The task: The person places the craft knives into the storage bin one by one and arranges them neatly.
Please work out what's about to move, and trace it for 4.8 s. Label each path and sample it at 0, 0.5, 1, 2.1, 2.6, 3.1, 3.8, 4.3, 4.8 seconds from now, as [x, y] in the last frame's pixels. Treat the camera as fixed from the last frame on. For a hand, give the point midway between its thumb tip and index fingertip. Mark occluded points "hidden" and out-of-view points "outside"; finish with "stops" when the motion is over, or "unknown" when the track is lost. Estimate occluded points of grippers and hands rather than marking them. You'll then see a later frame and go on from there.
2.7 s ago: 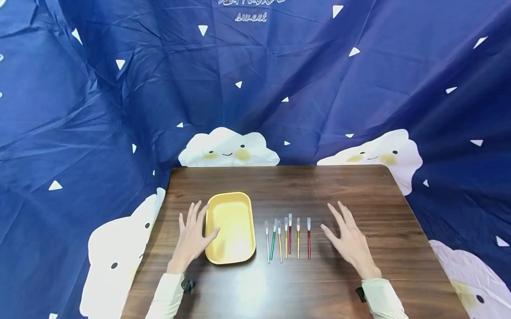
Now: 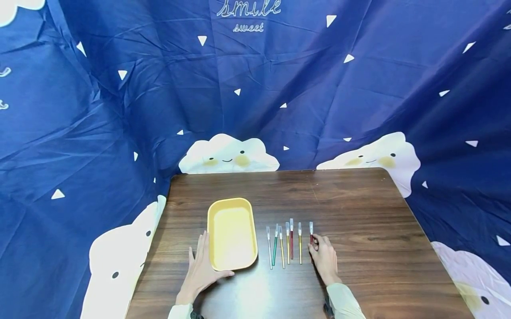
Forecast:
red craft knife with clear cap: [312, 242] [312, 242] [311, 241] [276, 233] [254, 234] [240, 240] [230, 246] stops
right hand: [317, 240] [319, 241] [318, 241] [282, 232] [262, 232] [246, 238] [236, 243] stops

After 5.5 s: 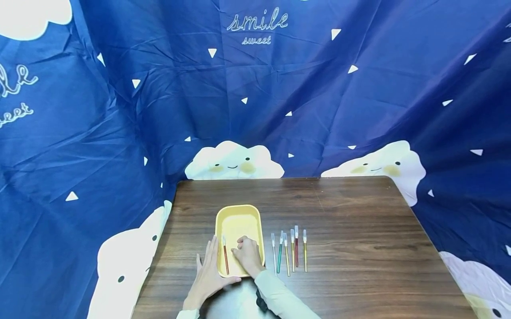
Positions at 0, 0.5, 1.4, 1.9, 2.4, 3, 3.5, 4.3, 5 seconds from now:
right hand: [241, 246] [249, 240] [276, 240] [290, 243] [300, 248] [309, 251] stops

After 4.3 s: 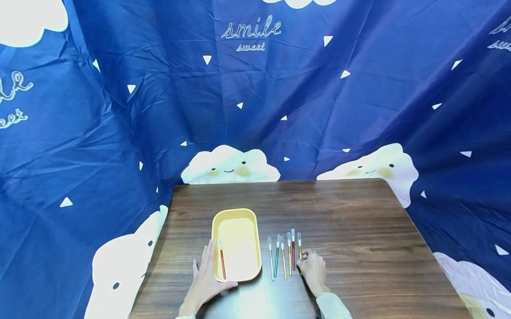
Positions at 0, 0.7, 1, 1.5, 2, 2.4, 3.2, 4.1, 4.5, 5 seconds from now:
gold craft knife with clear cap: [301, 253] [301, 254] [300, 253] [293, 249] [285, 246] [274, 243] [256, 244] [239, 248] [232, 252] [230, 255]
right hand: [308, 257] [307, 257] [305, 256] [299, 251] [291, 248] [280, 246] [263, 246] [245, 249] [239, 253] [237, 256]

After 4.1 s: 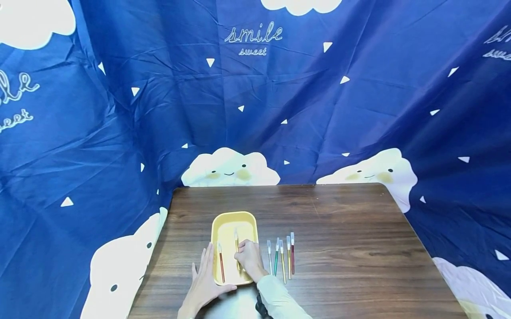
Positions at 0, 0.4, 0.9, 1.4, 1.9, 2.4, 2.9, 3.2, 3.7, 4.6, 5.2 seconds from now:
gold craft knife with clear cap: [238, 251] [231, 255] [229, 258] [229, 259] [228, 260] stops
right hand: [244, 252] [238, 256] [236, 259] [236, 261] [235, 260] [235, 253] [242, 251] [246, 248] [257, 244] [279, 249] [292, 253]

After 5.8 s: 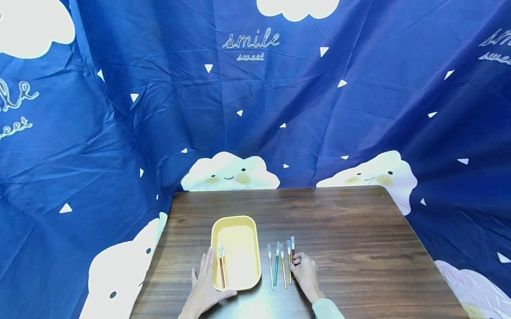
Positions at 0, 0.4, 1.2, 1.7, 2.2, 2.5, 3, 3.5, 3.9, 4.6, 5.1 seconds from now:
red craft knife with clear cap: [293, 256] [293, 256] [294, 257] [294, 257] [291, 254] [286, 251] [271, 248] [257, 249] [247, 252] [235, 257] [231, 260]
right hand: [299, 261] [300, 263] [300, 264] [300, 265] [297, 262] [292, 258] [276, 255] [264, 257] [253, 259] [243, 263] [238, 266]

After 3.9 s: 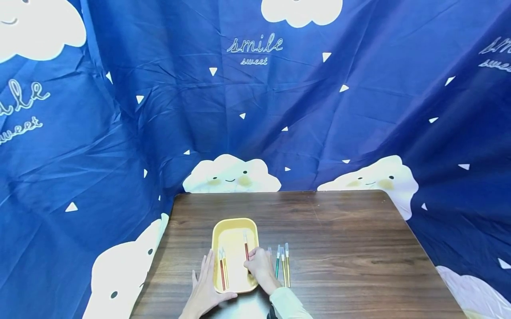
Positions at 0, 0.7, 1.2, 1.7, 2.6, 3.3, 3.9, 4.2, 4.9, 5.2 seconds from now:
red craft knife with clear cap: [248, 254] [236, 258] [232, 262] [233, 265] [230, 266] stops
right hand: [254, 261] [243, 265] [239, 268] [240, 272] [239, 271] [244, 259] [256, 257] [265, 257] [279, 260] [284, 261]

